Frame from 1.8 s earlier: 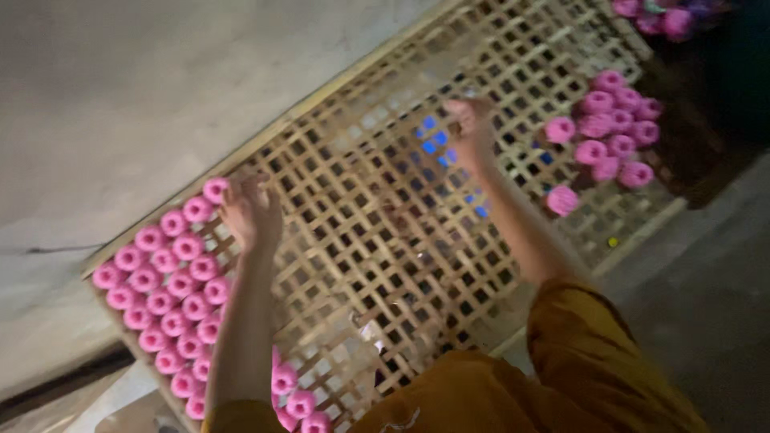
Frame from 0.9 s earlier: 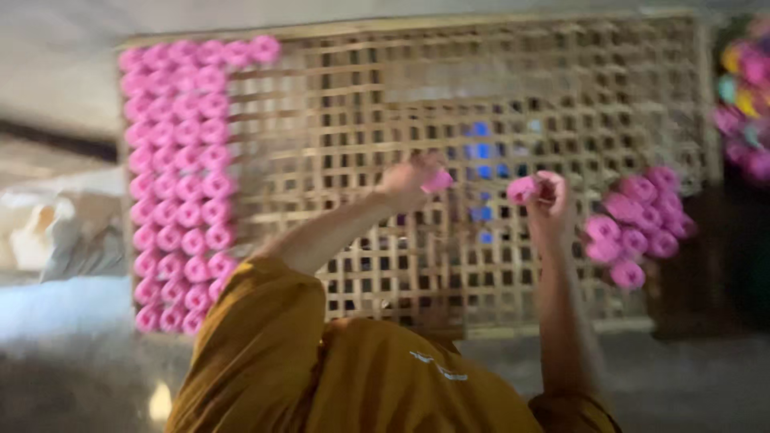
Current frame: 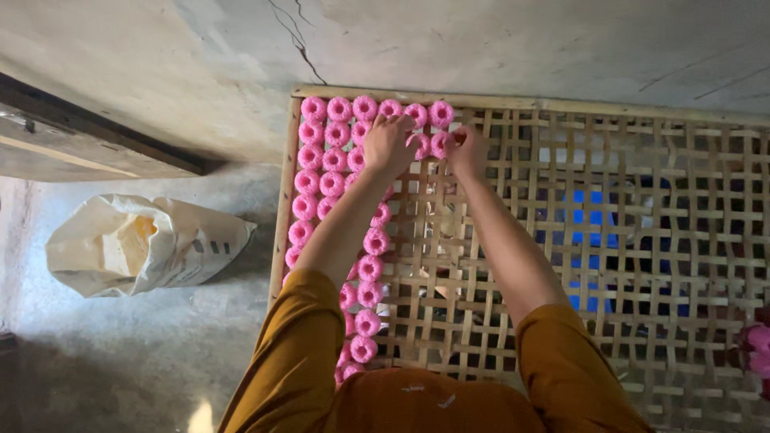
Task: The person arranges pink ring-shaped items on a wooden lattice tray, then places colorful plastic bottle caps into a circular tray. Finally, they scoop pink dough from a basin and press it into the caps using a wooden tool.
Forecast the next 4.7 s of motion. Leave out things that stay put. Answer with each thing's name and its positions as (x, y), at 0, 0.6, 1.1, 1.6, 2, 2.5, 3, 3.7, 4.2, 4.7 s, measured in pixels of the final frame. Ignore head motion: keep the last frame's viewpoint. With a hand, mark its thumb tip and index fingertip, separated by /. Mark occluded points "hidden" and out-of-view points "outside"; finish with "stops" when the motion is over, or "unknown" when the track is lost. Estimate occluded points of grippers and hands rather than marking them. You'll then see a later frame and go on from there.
pink ring: hidden hidden hidden hidden hidden (662, 302) (560, 270) (416, 163) stops
pink ring: hidden hidden hidden hidden hidden hidden (645, 301) (451, 172) (436, 165) (438, 166)
left hand: (420, 137)/(417, 122) (412, 128)/(408, 120) (414, 107)/(406, 97) (415, 107)/(409, 96) (570, 240)/(577, 224) (630, 288)/(635, 281) (565, 273)/(570, 253) (410, 157)/(408, 142) (413, 157)/(405, 148) (492, 233)/(494, 220)
right hand: (444, 125)/(452, 125) (432, 124)/(445, 124) (464, 172)/(466, 160) (644, 300)/(639, 293) outside (660, 317)/(659, 302) (648, 301)/(650, 287) (446, 151)/(456, 149) (428, 151)/(444, 146) (704, 304)/(722, 302)

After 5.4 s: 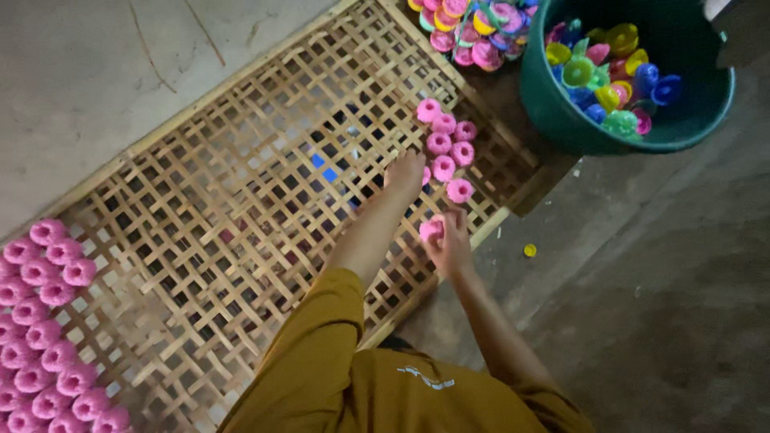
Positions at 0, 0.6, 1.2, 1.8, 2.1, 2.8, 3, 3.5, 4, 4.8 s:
pink ring: (422, 176) (147, 265) (85, 297) (91, 300) (91, 300) (87, 299) (92, 301) (61, 314) stops
pink ring: (431, 230) (249, 246) (99, 286) (90, 293) (90, 293) (102, 284) (86, 294) stops
pink ring: (460, 190) (460, 190) hidden hidden hidden hidden hidden (447, 169) (395, 230) (96, 343)
pink ring: (443, 167) (443, 167) (443, 167) (443, 167) (443, 167) (443, 167) (443, 167) (443, 167) (443, 167) (145, 295)
left hand: (420, 171)/(423, 157) (145, 263)/(135, 261) (71, 297)/(66, 293) (59, 277)/(52, 277) (52, 280)/(55, 279) (92, 308)/(87, 297) (97, 320)/(99, 299) (220, 295)/(217, 282) (404, 232)/(396, 214) (110, 331)/(80, 320)
right hand: (434, 232)/(436, 215) (246, 242)/(242, 233) (88, 276)/(97, 264) (59, 261)/(68, 252) (52, 267)/(50, 253) (94, 276)/(97, 267) (85, 280)/(79, 265) (439, 180)/(444, 170) (419, 205)/(418, 191) (144, 285)/(140, 273)

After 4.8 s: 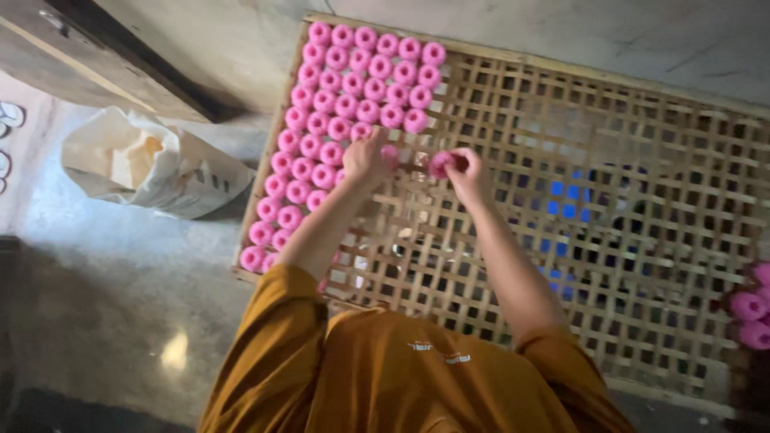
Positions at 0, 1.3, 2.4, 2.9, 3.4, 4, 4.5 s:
pink ring: (387, 156) hidden hidden (379, 132) stops
pink ring: (442, 164) (405, 144) (405, 144) (405, 144) (405, 144) (406, 141) (405, 134)
pink ring: (745, 309) (745, 309) (519, 229) (380, 170) (374, 161) (370, 158) (377, 150)
pink ring: (755, 338) (755, 338) (765, 297) (426, 178) (403, 166) stops
left hand: (388, 154)/(383, 130) (403, 161)/(412, 137) (513, 231)/(521, 234) (377, 172)/(377, 152) (378, 159)/(378, 148) (382, 169)/(386, 154) (388, 173)/(394, 156)
right hand: (443, 156)/(449, 147) (613, 208)/(615, 197) (767, 277)/outside (426, 164)/(432, 158) (398, 151)/(407, 150) (416, 137)/(423, 132) (441, 146)/(440, 137)

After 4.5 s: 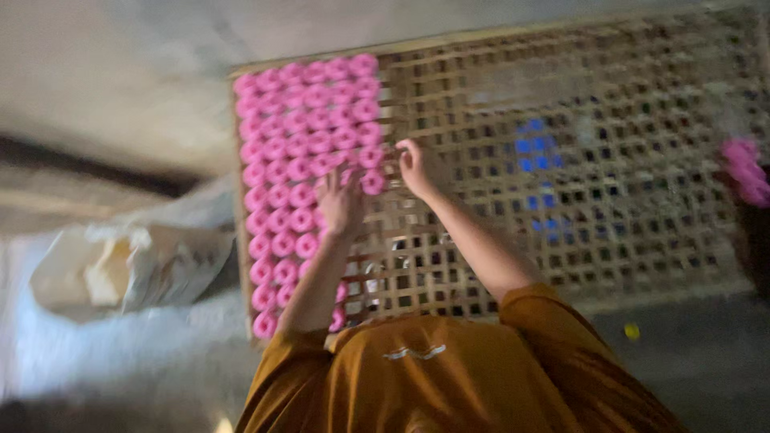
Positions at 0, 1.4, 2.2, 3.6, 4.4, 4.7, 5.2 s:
pink ring: hidden (516, 208) (356, 208) stops
pink ring: hidden (726, 171) (381, 202) (377, 200) (374, 200) stops
pink ring: (742, 152) (742, 152) hidden (576, 146) (363, 225) (362, 221) (358, 225)
left hand: (362, 189)/(361, 172) (516, 212)/(507, 197) (350, 204)/(342, 195) (451, 224)/(440, 208) (359, 226)/(350, 218) (354, 218)/(346, 208) (348, 221)/(342, 206)
right hand: (402, 146)/(398, 138) (709, 159)/(715, 152) (374, 189)/(382, 183) (573, 147)/(583, 134) (357, 204)/(364, 194) (353, 190)/(360, 188) (366, 194)/(365, 187)

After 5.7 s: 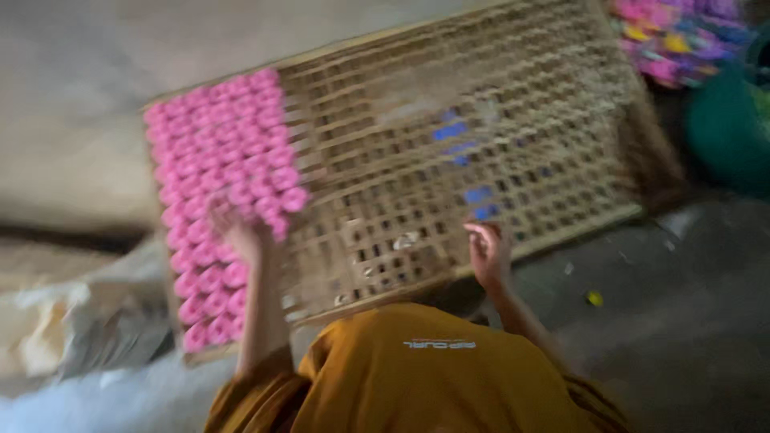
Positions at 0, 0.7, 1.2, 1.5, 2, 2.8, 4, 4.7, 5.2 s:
green basin of colorful caps: (736, 120) (736, 120) (736, 120) (708, 147) outside (690, 115) outside (725, 144) (748, 176)
left hand: (253, 213)/(224, 194) (617, 176)/(612, 153) (671, 129)/(654, 107) (630, 134)/(614, 108) outside/(760, 141) outside (755, 158)/(718, 156) (720, 195)/(688, 196) (757, 243)/(716, 240)
right hand: (473, 234)/(470, 228) (743, 275)/(741, 269) outside outside outside outside outside outside outside

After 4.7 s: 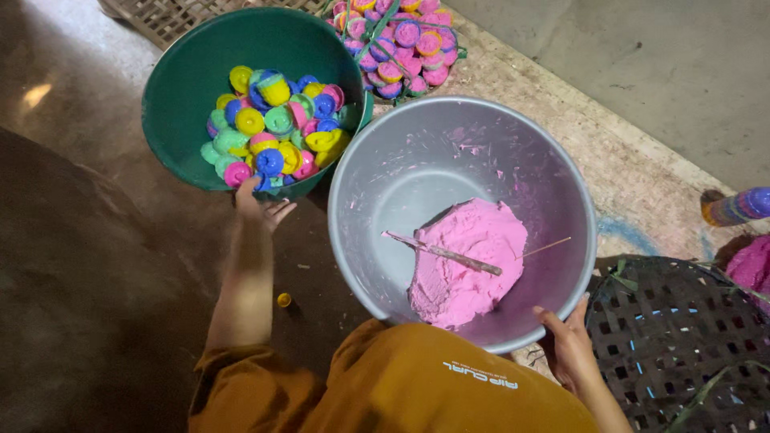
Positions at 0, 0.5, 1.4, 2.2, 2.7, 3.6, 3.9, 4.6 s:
green basin of colorful caps: (256, 102) (207, 105) (766, 134) (734, 156) (619, 153) (615, 146) stops
gray basin of pink dough: (462, 225) (459, 226) (442, 226) (435, 219) (414, 228) (393, 216) stops
left hand: (258, 177)/(271, 180) (208, 209)/(216, 196) (548, 171)/(560, 136) (455, 123)/(450, 88) (371, 125)/(362, 112) (565, 166)/(580, 130) (547, 177)/(570, 128) (608, 143)/(603, 119)
right hand: (542, 311)/(566, 282) (573, 314)/(563, 295) outside (745, 289)/(722, 275) (648, 245)/(636, 231) (565, 178)/(590, 135) (550, 186)/(590, 134) (587, 157)/(618, 122)

